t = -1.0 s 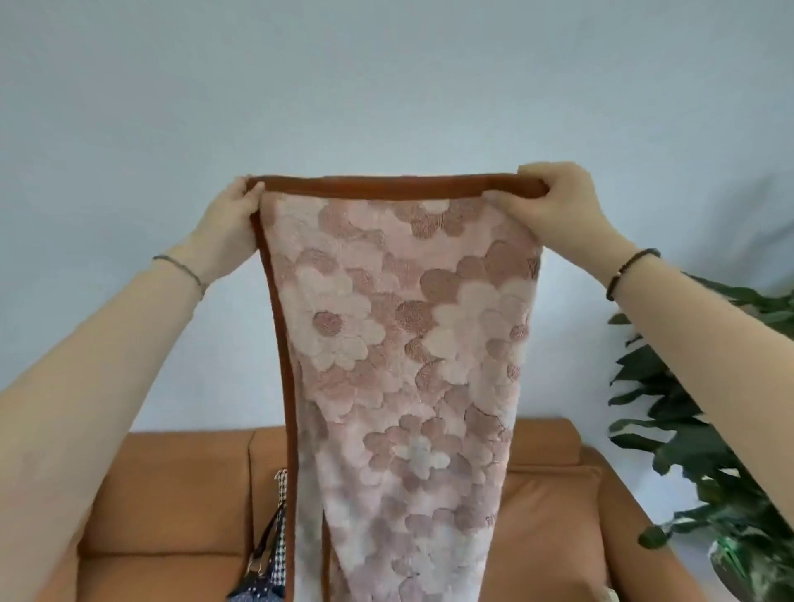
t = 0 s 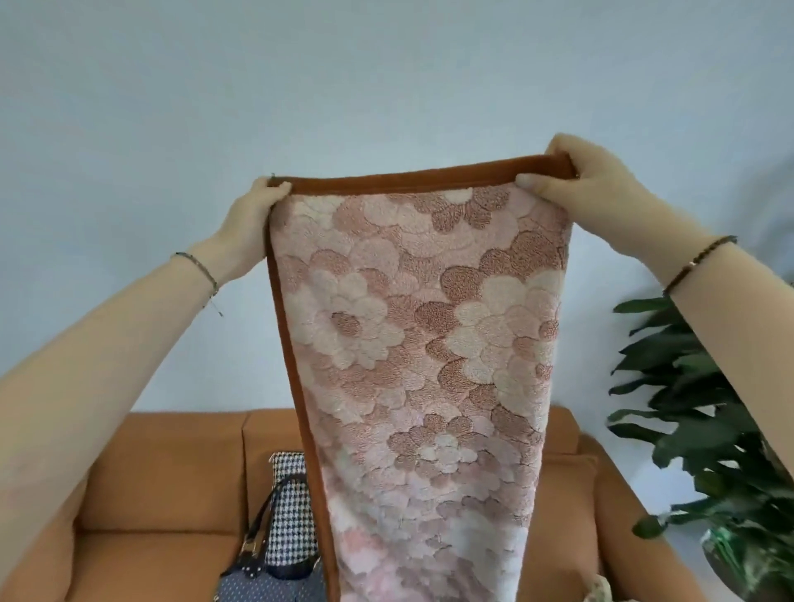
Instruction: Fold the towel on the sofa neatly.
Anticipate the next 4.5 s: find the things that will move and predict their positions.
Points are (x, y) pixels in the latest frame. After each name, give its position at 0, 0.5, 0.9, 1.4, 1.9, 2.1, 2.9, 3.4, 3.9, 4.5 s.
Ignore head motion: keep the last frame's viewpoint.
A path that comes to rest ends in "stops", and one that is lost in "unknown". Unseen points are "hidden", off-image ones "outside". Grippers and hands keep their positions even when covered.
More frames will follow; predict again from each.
pink floral towel with brown trim: (424, 385) (383, 427) (360, 451) (390, 420) (399, 406) (386, 410) (399, 422) (390, 456) (391, 392) (378, 421)

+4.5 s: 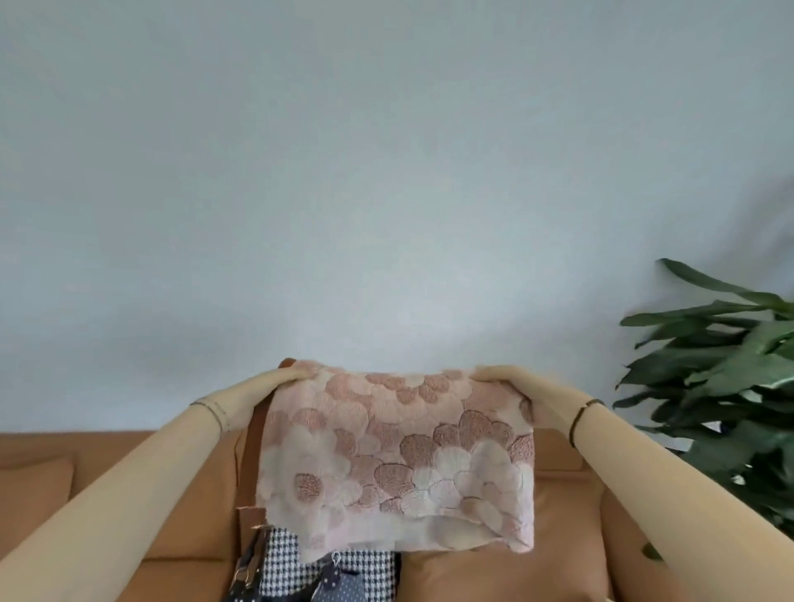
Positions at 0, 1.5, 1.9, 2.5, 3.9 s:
pink floral towel with brown trim: (395, 457) hidden hidden outside outside

